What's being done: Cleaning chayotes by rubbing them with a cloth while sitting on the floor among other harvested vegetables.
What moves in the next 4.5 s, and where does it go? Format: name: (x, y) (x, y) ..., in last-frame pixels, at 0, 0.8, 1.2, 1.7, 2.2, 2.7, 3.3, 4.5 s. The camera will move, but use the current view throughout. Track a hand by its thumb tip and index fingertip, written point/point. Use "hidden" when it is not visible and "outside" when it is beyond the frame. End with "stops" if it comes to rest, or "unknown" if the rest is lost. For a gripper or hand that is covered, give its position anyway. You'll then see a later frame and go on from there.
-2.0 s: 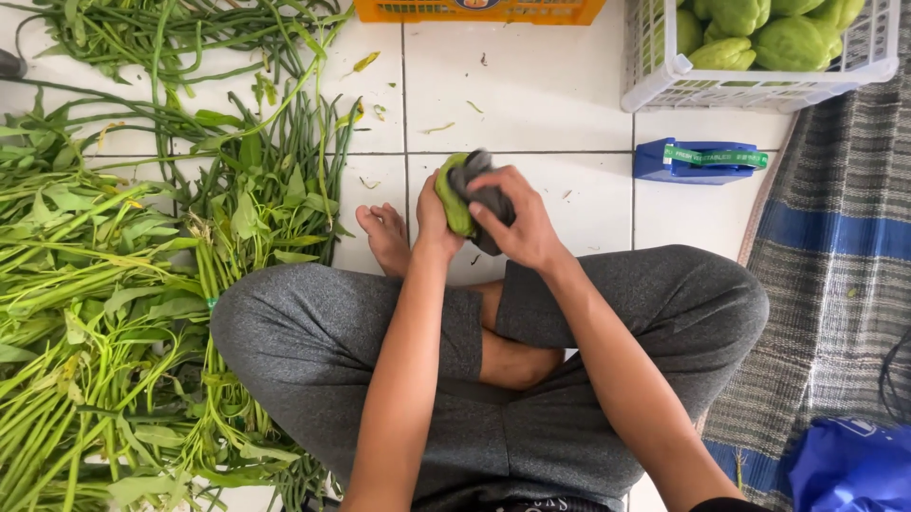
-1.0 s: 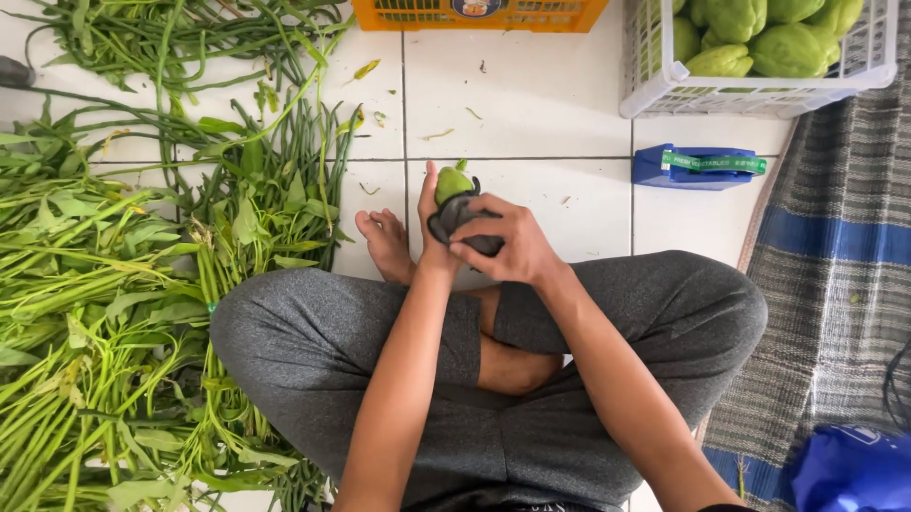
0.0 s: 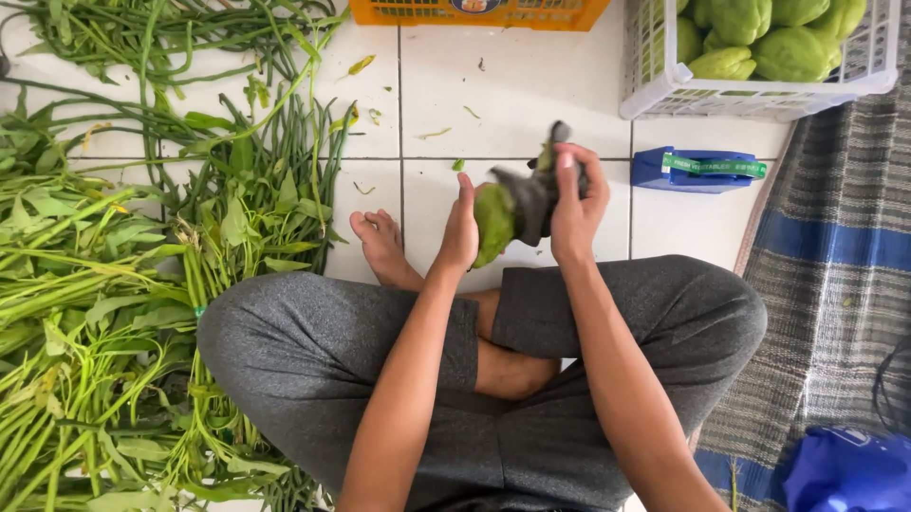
dark gray cloth: (538, 192) (491, 190) (521, 207) (515, 191) (526, 199) (488, 198) (503, 198) (507, 194)
green chayote: (491, 222) (495, 211) (496, 206) (492, 205) (505, 211) (472, 216) (485, 215) (481, 211)
left hand: (457, 176)/(513, 197) (467, 185)/(484, 179) (526, 246)/(491, 173) (544, 250)/(492, 165) (486, 179)/(501, 214) (446, 182)/(481, 212) (485, 179)/(500, 185) (466, 171)/(482, 186)
right hand: (564, 155)/(557, 147) (477, 200)/(485, 174) (514, 172)/(509, 183) (495, 205)/(513, 193) (515, 173)/(525, 195) (480, 213)/(487, 215) (497, 183)/(508, 178) (501, 182)/(494, 187)

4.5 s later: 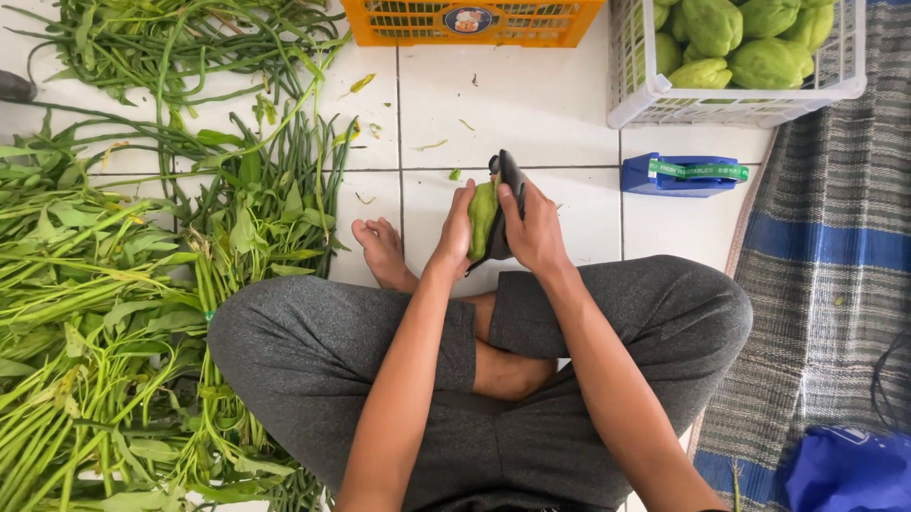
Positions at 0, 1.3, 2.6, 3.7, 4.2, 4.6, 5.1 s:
dark gray cloth: (507, 199) (535, 192) (464, 214) (516, 187) (529, 183) (471, 207) (527, 208)
green chayote: (483, 216) (500, 222) (466, 203) (490, 223) (495, 212) (468, 190) (499, 222)
left hand: (467, 178)/(484, 192) (502, 194)/(503, 182) (433, 186)/(460, 192) (481, 195)/(493, 192) (483, 183)/(501, 175) (441, 171)/(461, 177) (480, 186)/(508, 187)
right hand: (501, 187)/(495, 192) (541, 162)/(539, 182) (462, 236)/(467, 225) (518, 182)/(524, 190) (525, 180)/(523, 188) (458, 244)/(460, 231) (522, 169)/(528, 202)

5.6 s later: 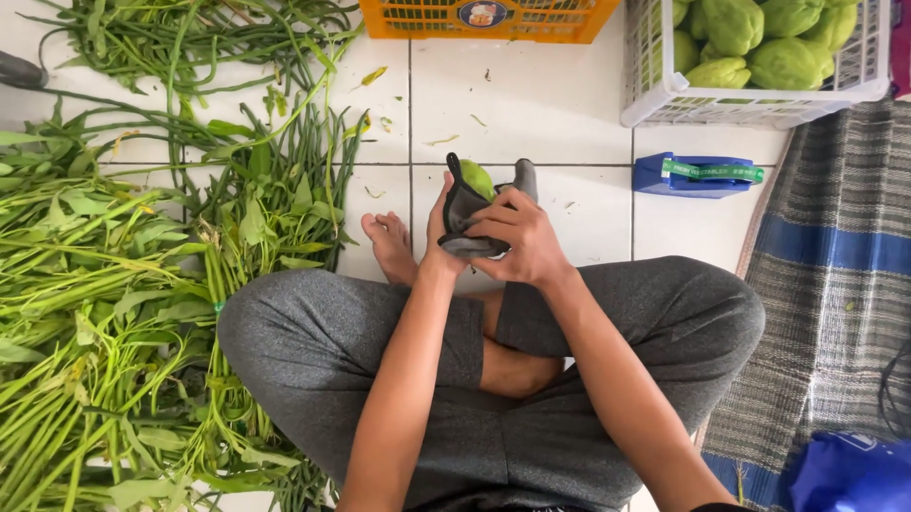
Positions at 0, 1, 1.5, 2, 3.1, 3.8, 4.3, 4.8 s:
dark gray cloth: (474, 216) (532, 200) (524, 201) (534, 205) (480, 223) (511, 204) (508, 198) (457, 222)
green chayote: (474, 188) (505, 225) (493, 221) (477, 208) (480, 190) (484, 225) (475, 213) (461, 194)
left hand: (438, 170)/(473, 178) (477, 181)/(500, 186) (462, 175)/(495, 182) (447, 171)/(472, 186) (463, 171)/(476, 162) (468, 186)/(493, 199) (463, 174)/(472, 173) (428, 168)/(455, 180)
right hand: (464, 245)/(469, 235) (519, 166)/(524, 182) (514, 188)/(519, 185) (533, 190)/(537, 192) (466, 222)/(484, 217) (499, 193)/(514, 192) (501, 186)/(508, 173) (453, 258)/(449, 240)

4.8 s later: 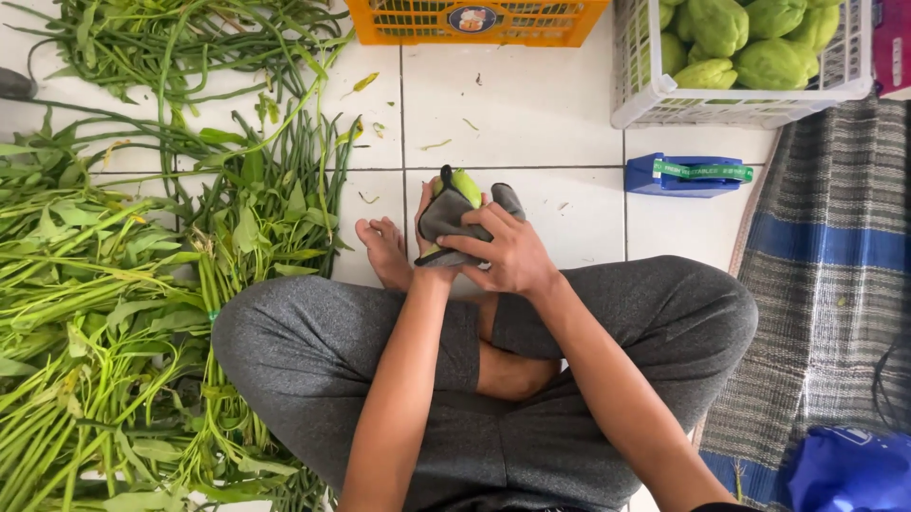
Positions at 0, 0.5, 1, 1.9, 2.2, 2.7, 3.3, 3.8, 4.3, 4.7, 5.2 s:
dark gray cloth: (455, 223) (521, 185) (488, 196) (511, 201) (526, 207) (523, 201) (508, 190) (480, 234) (456, 226) (501, 197) (479, 207)
green chayote: (460, 196) (495, 222) (484, 227) (489, 219) (497, 215) (490, 216) (489, 218) (434, 207) (450, 194) (480, 224) (461, 208)
left hand: (426, 171)/(454, 182) (477, 182)/(496, 187) (475, 186)/(486, 174) (522, 227)/(491, 171) (525, 234)/(492, 171) (514, 211)/(471, 173) (478, 189)/(474, 177) (417, 172)/(412, 184) (421, 177)/(443, 185) (469, 182)/(479, 191) (441, 176)/(459, 171)
right hand: (452, 260)/(448, 242) (521, 177)/(527, 163) (489, 200)/(494, 188) (505, 202)/(503, 192) (518, 185)/(516, 180) (517, 188)/(517, 174) (504, 187)/(503, 173) (473, 236)/(469, 220) (446, 239)/(439, 218) (498, 193)/(498, 177) (480, 224)/(473, 202)

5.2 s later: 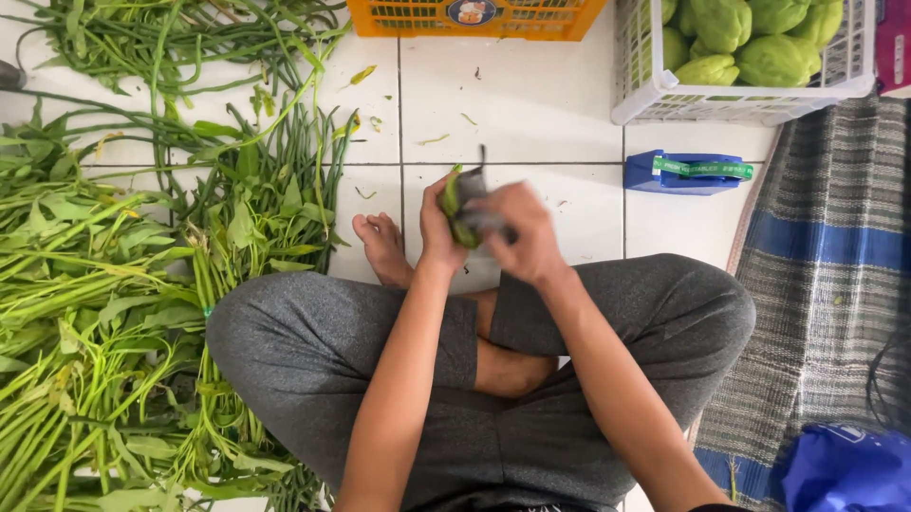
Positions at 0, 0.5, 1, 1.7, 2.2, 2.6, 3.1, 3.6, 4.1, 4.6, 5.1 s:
dark gray cloth: (477, 206) (490, 206) (525, 192) (483, 218) (531, 187) (522, 193) (475, 221) (536, 204) (476, 220) (523, 196) (523, 219)
green chayote: (458, 208) (479, 224) (488, 215) (479, 208) (491, 222) (486, 219) (487, 191) (496, 228) (471, 200) (488, 230) (204, 374)
left hand: (438, 175)/(456, 170) (474, 184)/(488, 191) (470, 178)/(494, 172) (463, 184)/(481, 173) (484, 188)/(505, 176) (469, 186)/(491, 174) (469, 174)/(481, 166) (500, 202)/(514, 181) (405, 179)/(465, 167) (453, 191)/(492, 178) (233, 341)/(198, 339)
right hand: (478, 224)/(471, 201) (483, 202)/(481, 180) (525, 173)/(526, 167) (476, 220)/(471, 208) (531, 167)/(531, 170) (527, 171)/(525, 181) (461, 222)/(466, 214) (536, 165)/(536, 180) (444, 260)/(450, 251) (526, 184)/(533, 175) (523, 201)/(529, 186)

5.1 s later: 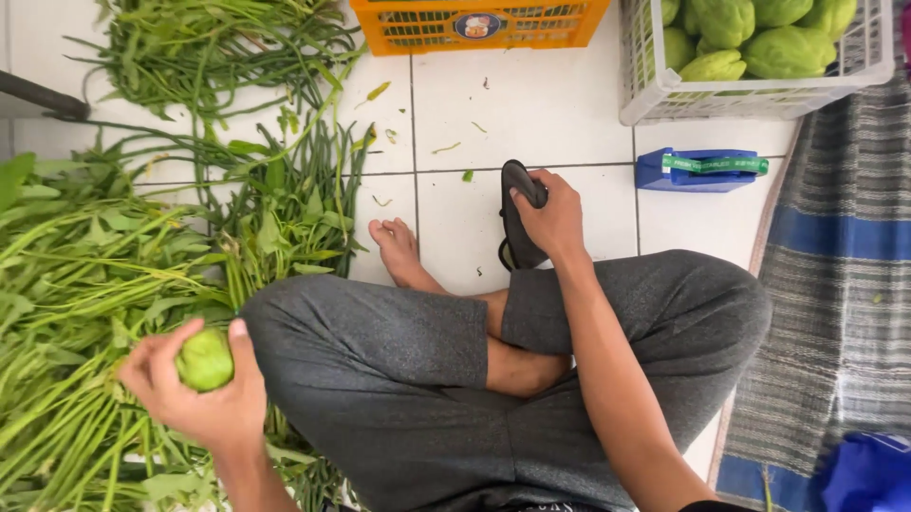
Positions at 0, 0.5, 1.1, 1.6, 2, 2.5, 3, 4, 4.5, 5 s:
dark gray cloth: (520, 213) (525, 224) (525, 211) (521, 229) (616, 161) (696, 115) (629, 157) (555, 218) (492, 214) (482, 227)
green chayote: (205, 358) (251, 383) (318, 463) outside hidden hidden hidden hidden hidden hidden
green chayote: (723, 18) (723, 18) (723, 18) (723, 18) (723, 18) (713, 16) (654, 104) (497, 223) (495, 246) (494, 267)
left hand: (234, 329)/(199, 325) (279, 378)/(248, 358) (342, 472)/(321, 442) (378, 484)/(345, 449) (349, 320)/(336, 303) (464, 249)/(451, 245) (490, 198)/(488, 194) (468, 186)/(502, 190) (486, 199)/(507, 202) (458, 227)/(494, 230)
right hand: (519, 195)/(526, 181) (525, 210)/(531, 194) (528, 200)/(534, 186) (521, 215)/(526, 201) (654, 113)/(650, 105) (693, 36)/(753, 17) (619, 124)/(671, 91) (602, 204)/(588, 189) (489, 214)/(493, 191) (492, 225)/(485, 210)

